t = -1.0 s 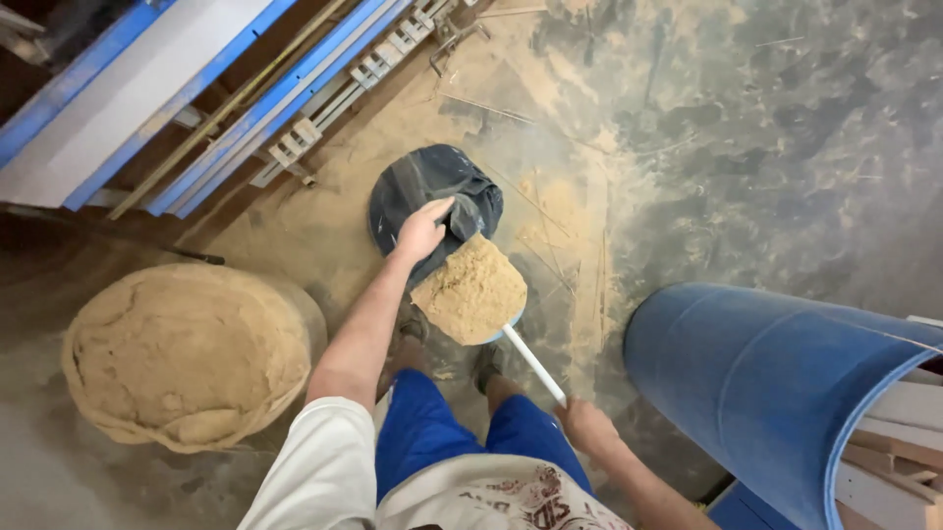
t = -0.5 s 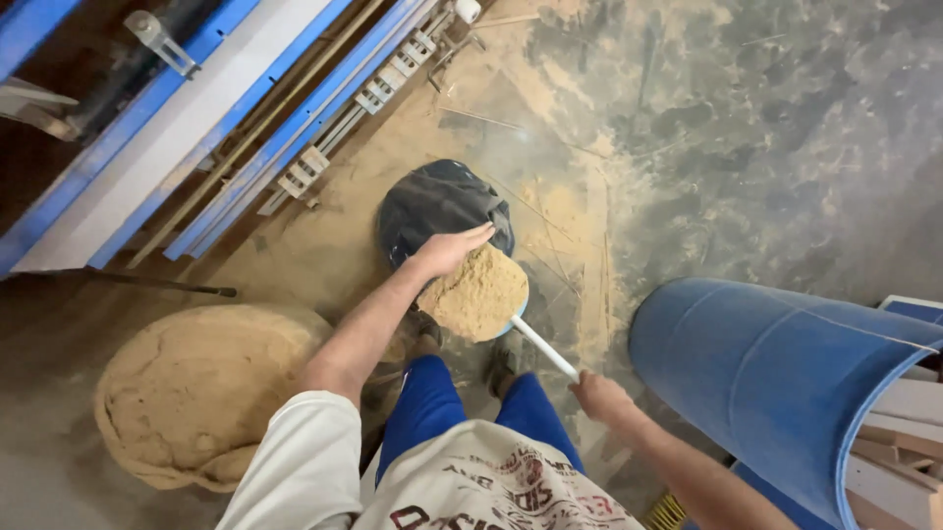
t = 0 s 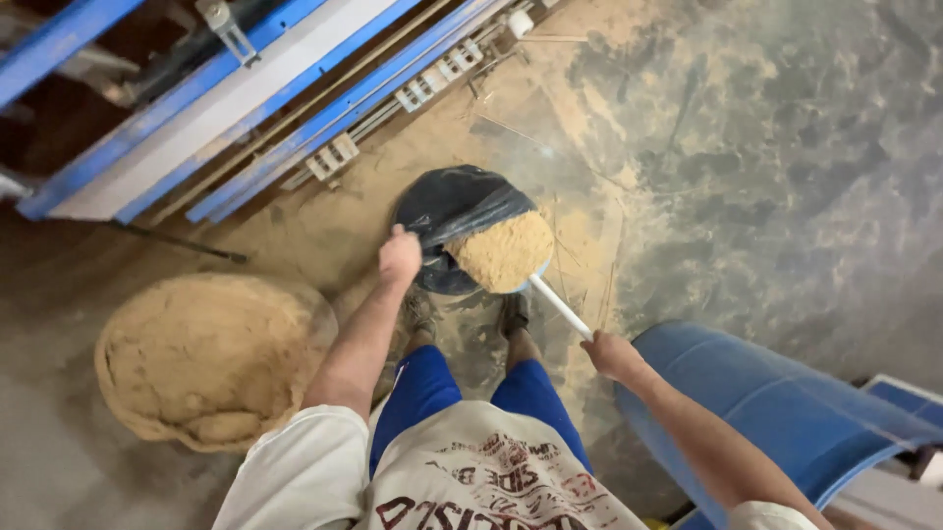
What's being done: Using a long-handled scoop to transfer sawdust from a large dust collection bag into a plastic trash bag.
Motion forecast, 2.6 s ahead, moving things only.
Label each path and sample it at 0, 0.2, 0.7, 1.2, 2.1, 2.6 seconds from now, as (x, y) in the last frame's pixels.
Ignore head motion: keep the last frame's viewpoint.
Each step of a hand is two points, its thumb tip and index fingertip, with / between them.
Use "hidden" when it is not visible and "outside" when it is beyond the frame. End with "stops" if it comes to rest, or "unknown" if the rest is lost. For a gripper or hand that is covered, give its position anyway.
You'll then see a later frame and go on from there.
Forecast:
long-handled scoop with white handle: (529, 274) (532, 256) (510, 250) (498, 227) (495, 239) (475, 223)
black plastic trash bag: (449, 216) (447, 221) (465, 227) (473, 213) (497, 240) (485, 229)
left hand: (409, 246)/(411, 241) (405, 258)/(401, 258) (469, 259)/(463, 258) (458, 244)/(456, 243) (459, 231)/(453, 230) (443, 226)/(432, 225)
right hand: (581, 343)/(596, 348) (583, 319)/(600, 322) (538, 288)/(543, 293) (494, 301)/(493, 319) (496, 365)/(500, 356) (501, 364)/(504, 350)

